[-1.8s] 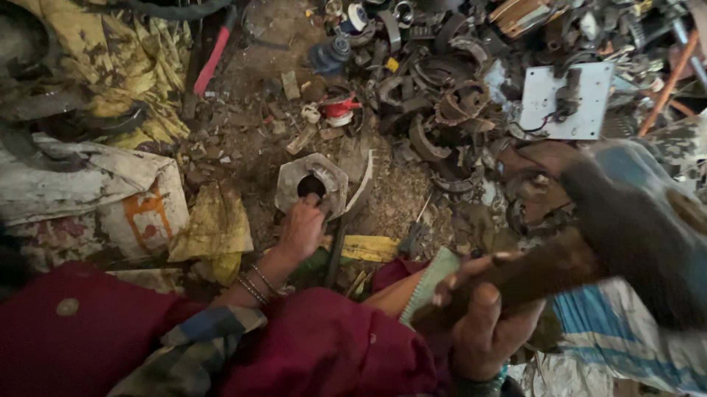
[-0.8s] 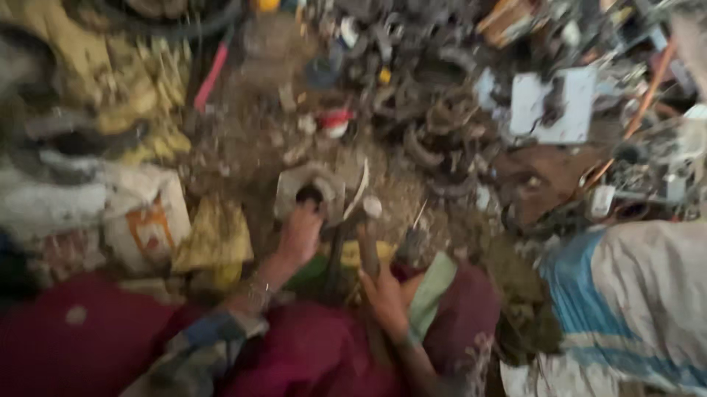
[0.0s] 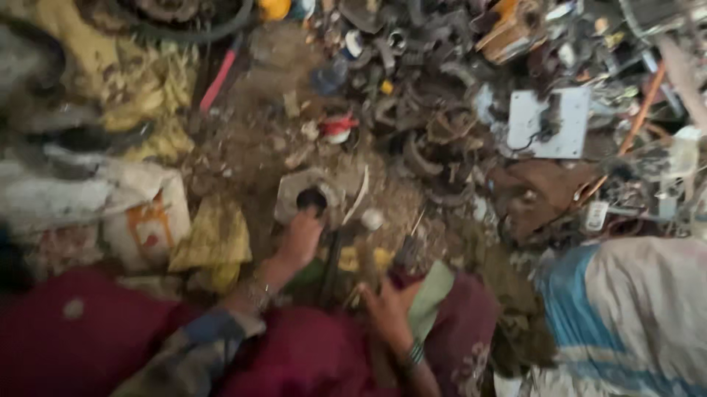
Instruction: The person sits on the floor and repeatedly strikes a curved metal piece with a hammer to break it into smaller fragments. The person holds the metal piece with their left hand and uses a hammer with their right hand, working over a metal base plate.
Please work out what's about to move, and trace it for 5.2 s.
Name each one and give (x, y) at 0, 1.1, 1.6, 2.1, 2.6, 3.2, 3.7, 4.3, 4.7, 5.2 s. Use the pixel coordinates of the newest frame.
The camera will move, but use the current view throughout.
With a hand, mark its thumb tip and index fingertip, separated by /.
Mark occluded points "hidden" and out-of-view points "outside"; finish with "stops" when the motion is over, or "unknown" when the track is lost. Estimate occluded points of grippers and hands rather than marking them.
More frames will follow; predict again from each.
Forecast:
wooden-handled hammer: (368, 256) (562, 240) (413, 223) (357, 236) (397, 249) (433, 155) stops
curved metal brake shoe: (324, 217) (321, 203) (319, 204) (320, 207) (315, 210) (315, 228) (291, 247) (252, 222) (303, 177) (318, 176)
left hand: (315, 222)/(316, 218) (315, 222)/(315, 218) (318, 220)/(320, 209) (310, 223)/(318, 211) (312, 228)/(324, 201) (315, 246)/(322, 214) (303, 269)/(302, 240) (303, 236)/(270, 196) (313, 197)/(317, 162) (309, 198)/(334, 177)
right hand: (357, 272)/(367, 262) (451, 276)/(454, 260) (405, 261)/(404, 262) (365, 259)/(376, 248) (407, 242)/(391, 246) (446, 231)/(441, 228) (369, 280)/(370, 273) (392, 244)/(390, 233) (333, 255)/(349, 248) (328, 257)/(347, 266)

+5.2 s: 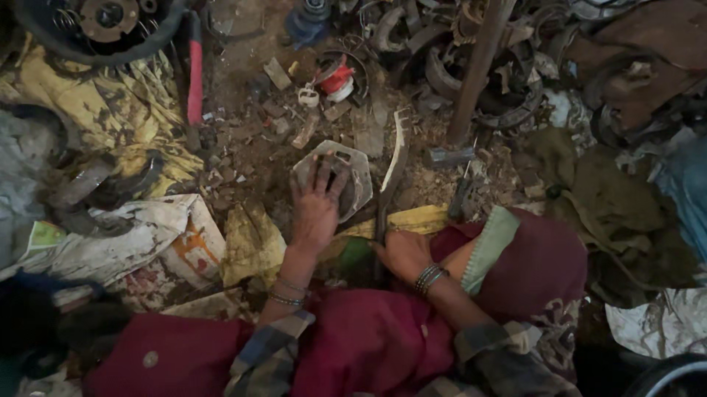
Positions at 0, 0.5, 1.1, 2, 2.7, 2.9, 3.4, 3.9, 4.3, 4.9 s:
long cleaver blade: (388, 187) (387, 186) (394, 180) (367, 182) (478, 125) (454, 140) (499, 149) (647, 177) (611, 110) outside
curved metal brake shoe: (330, 170) (339, 180) (330, 186) (328, 194) (332, 193) (328, 193) (333, 190) (333, 186) (336, 186) (330, 188)
left hand: (329, 196)/(347, 165) (327, 194)/(319, 172) (325, 204)/(315, 178) (310, 205)/(319, 185) (315, 198)/(322, 188) (311, 196)/(320, 190) (314, 199)/(321, 187) (317, 199)/(320, 192) (314, 197)/(322, 189) (310, 200)/(315, 188)
right hand: (370, 247)/(394, 250) (370, 246)/(395, 249) (391, 221)/(390, 227) (378, 268)/(389, 249) (425, 269)/(436, 254) (404, 256)/(414, 247) (414, 259)/(423, 251) (422, 249)/(433, 238) (425, 256)/(440, 243) (429, 255)/(443, 247)

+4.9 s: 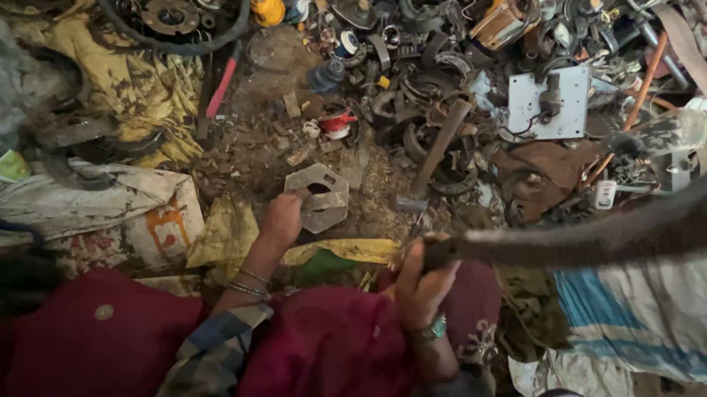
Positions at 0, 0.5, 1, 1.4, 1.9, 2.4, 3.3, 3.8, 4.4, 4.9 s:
long cleaver blade: (591, 243) (569, 199) (490, 168) (372, 167) (379, 197) (361, 203) (423, 179) (495, 199) (371, 178) (395, 173)
left hand: (297, 206)/(304, 198) (305, 196)/(306, 207) (304, 196)/(305, 209) (307, 201)/(306, 203) (300, 207)/(300, 210) (294, 211)/(295, 210) (302, 207)/(302, 212) (299, 208)/(301, 208) stops
right hand: (402, 250)/(412, 247) (403, 253)/(415, 243) (394, 246)/(405, 241) (366, 253)/(378, 246) (367, 257)/(377, 255) (356, 264)/(367, 257) (373, 258)/(386, 251) (381, 253)/(394, 245) (371, 251)/(383, 244) (372, 250)/(385, 241)

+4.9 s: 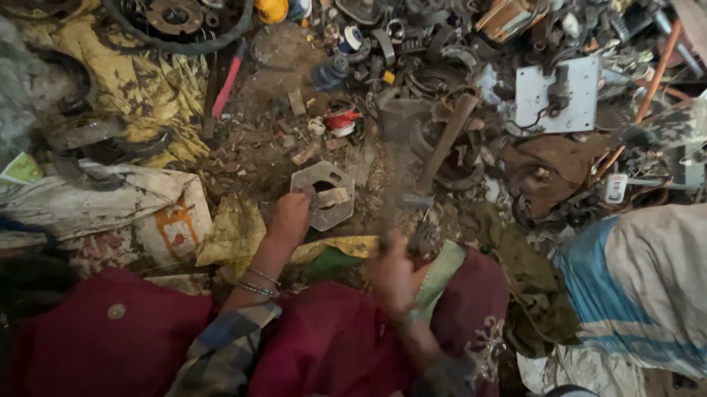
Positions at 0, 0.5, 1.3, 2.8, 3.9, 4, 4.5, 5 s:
long cleaver blade: (400, 171) (428, 174) (374, 193) (351, 193) (361, 187) (392, 155) (379, 162) (387, 161)
curved metal brake shoe: (327, 197) (329, 202) (323, 203) (327, 213) (328, 213) (327, 203) stops
right hand: (378, 248)/(390, 239) (381, 250)/(395, 238) (372, 257)/(380, 243) (356, 246)/(363, 232) (359, 239)/(374, 231) (374, 238)/(390, 231) (370, 238)/(381, 236) (373, 241)/(386, 234)

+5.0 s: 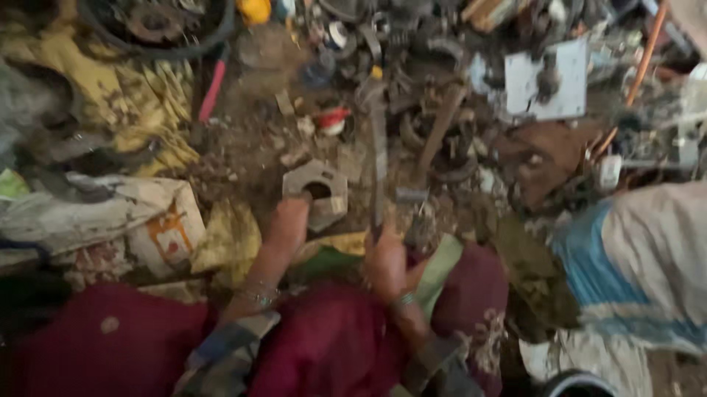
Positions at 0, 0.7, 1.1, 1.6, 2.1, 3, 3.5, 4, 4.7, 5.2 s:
long cleaver blade: (379, 160) (499, 201) (403, 153) (395, 156) (405, 153) (388, 156) (390, 166) (392, 153) (366, 198) (361, 195)
curved metal brake shoe: (326, 206) (324, 208) (323, 211) (319, 217) (320, 221) (321, 214) (321, 217) (318, 202) (326, 208) (322, 210)
left hand: (303, 214)/(306, 205) (305, 206)/(305, 205) (305, 215)/(307, 212) (306, 214)/(308, 207) (311, 226)/(311, 216) (307, 215)/(307, 210) (304, 213)/(305, 209) (298, 209)/(300, 201) (303, 215)/(312, 193) (328, 217)/(318, 198)
right hand: (368, 241)/(381, 233) (379, 240)/(391, 232) (378, 247)/(388, 240) (372, 248)/(381, 239) (377, 252)/(386, 241) (371, 248)/(381, 239) (370, 243)/(381, 240) (370, 243)/(380, 236) (358, 251)/(363, 250) (351, 253)/(356, 252)

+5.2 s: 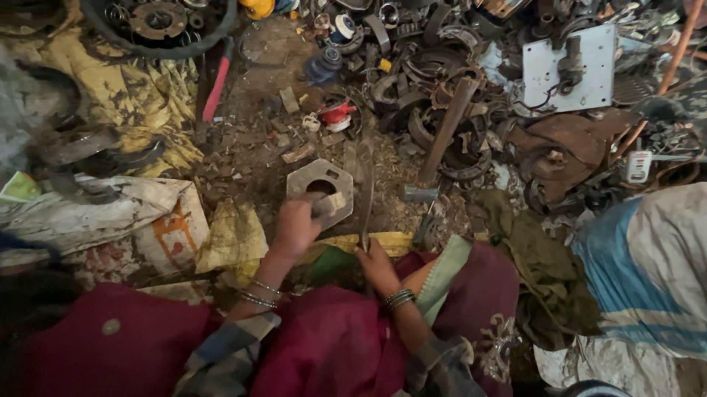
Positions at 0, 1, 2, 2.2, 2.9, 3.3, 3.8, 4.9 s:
long cleaver blade: (367, 187) (365, 187) (362, 186) (346, 174) (310, 197) (467, 163) (368, 161) (379, 155)
curved metal brake shoe: (325, 205) (279, 178) (287, 177) (288, 177) (287, 185) (294, 182) (294, 177) (293, 185)
left hand: (331, 213)/(321, 193) (267, 174)/(268, 170) (271, 169)/(269, 178) (274, 172)/(271, 191) (273, 173)/(268, 201) (279, 174)/(274, 198) (283, 175)/(274, 199) (283, 184)/(274, 202)
right hand: (357, 247)/(362, 246) (353, 248)/(362, 249) (357, 256)/(365, 238) (339, 263)/(351, 240) (333, 275)/(341, 257) (378, 262)/(386, 249) (364, 264)/(370, 252) (368, 263)/(377, 249)

